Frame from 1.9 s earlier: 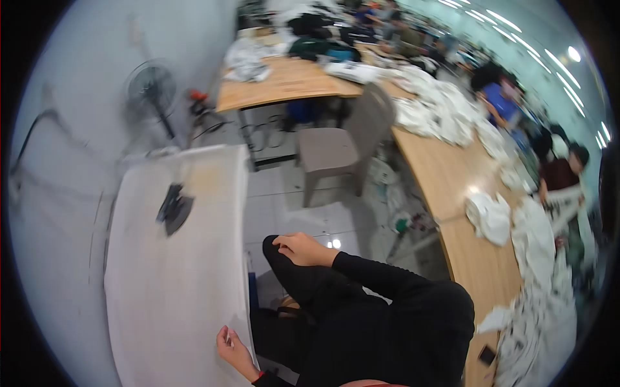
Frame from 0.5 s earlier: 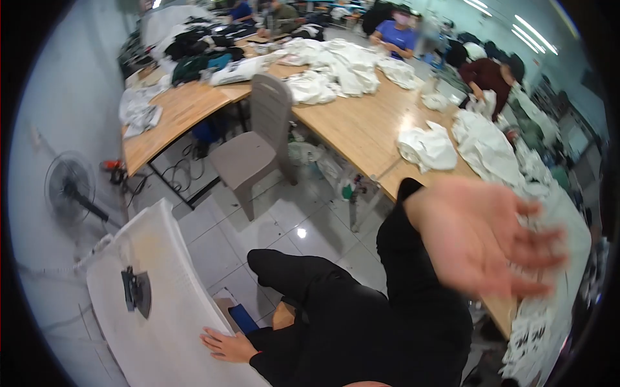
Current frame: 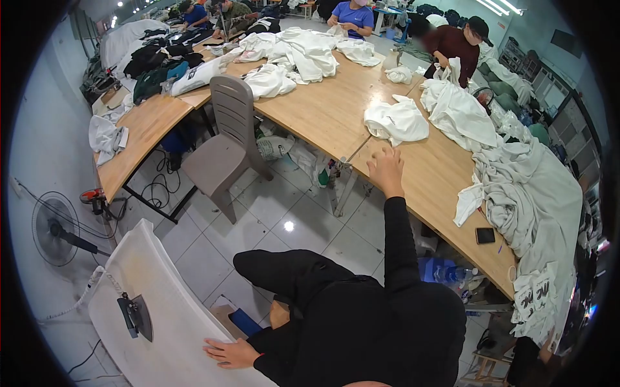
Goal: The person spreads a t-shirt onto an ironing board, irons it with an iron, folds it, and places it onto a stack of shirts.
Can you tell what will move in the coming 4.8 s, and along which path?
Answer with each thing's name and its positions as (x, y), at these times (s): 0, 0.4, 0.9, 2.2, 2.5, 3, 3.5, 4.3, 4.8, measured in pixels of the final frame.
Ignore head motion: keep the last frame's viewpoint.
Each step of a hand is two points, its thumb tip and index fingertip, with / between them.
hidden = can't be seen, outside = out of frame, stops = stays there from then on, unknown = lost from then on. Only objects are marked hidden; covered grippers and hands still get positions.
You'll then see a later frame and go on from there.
left hand: (235, 346)/(204, 342) (235, 345)/(204, 341) (235, 345)/(204, 341) (233, 346)/(203, 344) (235, 346)/(204, 342) (238, 343)/(209, 337) (242, 348)/(216, 336) stops
right hand: (369, 163)/(374, 156) (350, 175)/(354, 168) (350, 185)/(354, 175) unknown

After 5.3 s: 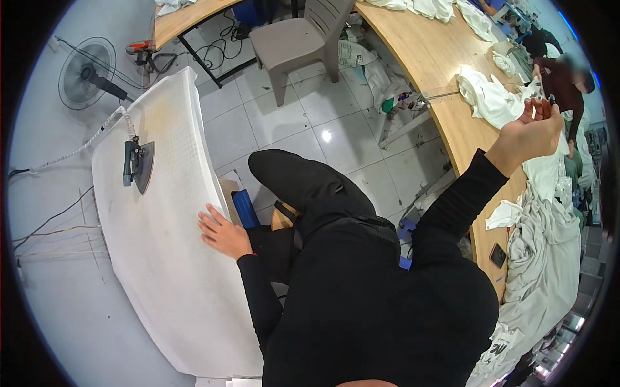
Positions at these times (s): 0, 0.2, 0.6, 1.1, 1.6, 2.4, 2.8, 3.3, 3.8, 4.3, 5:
white printed t-shirt: (487, 98) (487, 98) (487, 98) (487, 98) (487, 98) (487, 98) (487, 98) (487, 98) (487, 98) (482, 89) (460, 90)
left hand: (227, 229)/(207, 206) (227, 227)/(207, 204) (229, 228)/(207, 204) (231, 225)/(205, 204) (231, 220)/(199, 206) (229, 218)/(197, 213) (228, 218)/(197, 214) (229, 217)/(198, 212) (227, 212)/(199, 209) (227, 207)/(199, 206) (233, 188)/(202, 180)
right hand: (555, 107)/(548, 102) (567, 127)/(561, 119) (569, 154)/(564, 145) (572, 156)/(568, 151) (427, 72)/(423, 74) unknown

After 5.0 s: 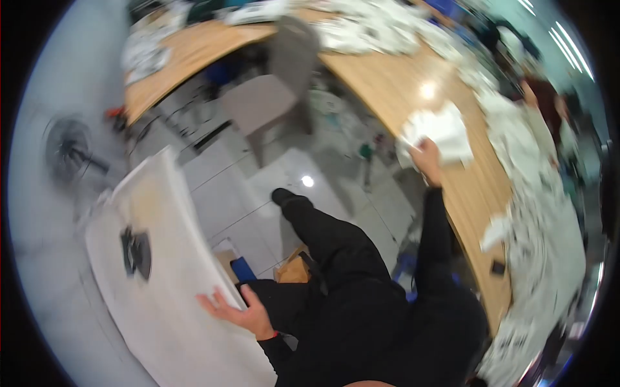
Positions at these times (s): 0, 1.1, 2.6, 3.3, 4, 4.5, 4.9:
white printed t-shirt: (438, 135) (237, 380) (250, 380) (242, 384) outside outside (217, 375)
left hand: (243, 288)/(213, 288) outside outside outside unknown
right hand: (411, 147)/(417, 148) (235, 305)/(229, 300) (228, 341)/(220, 346) (194, 316)/(173, 324) unknown

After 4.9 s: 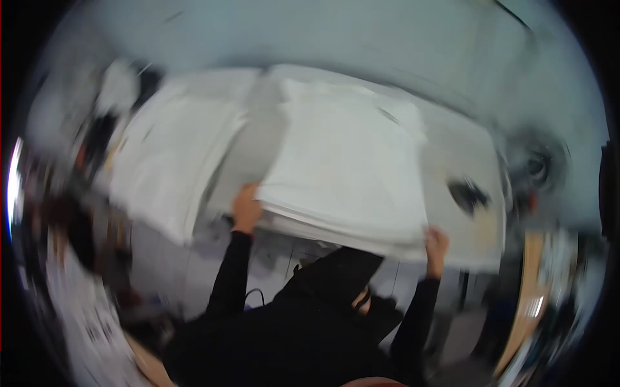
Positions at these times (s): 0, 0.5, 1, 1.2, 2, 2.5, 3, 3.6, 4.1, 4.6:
white printed t-shirt: (347, 160) (345, 171) (346, 172) (347, 174) (339, 185) (339, 179) stops
steam iron: (468, 195) (468, 195) (468, 195) (468, 195) (468, 195) (468, 195) (468, 195) (462, 193) (451, 192) (373, 173)
left hand: (255, 195)/(257, 183) (260, 217)/(261, 200) (261, 215)/(262, 199) (259, 218)/(260, 201) (243, 230)/(246, 222) (271, 150)/(264, 139) stops
right hand: (428, 230)/(427, 227) (421, 245)/(417, 237) (420, 246)/(417, 238) (418, 244)/(414, 239) (409, 275)/(407, 266) (377, 182)/(377, 176) (380, 178)/(383, 177) (475, 187)/(478, 176) (459, 184)/(460, 179) (379, 163)/(381, 152)

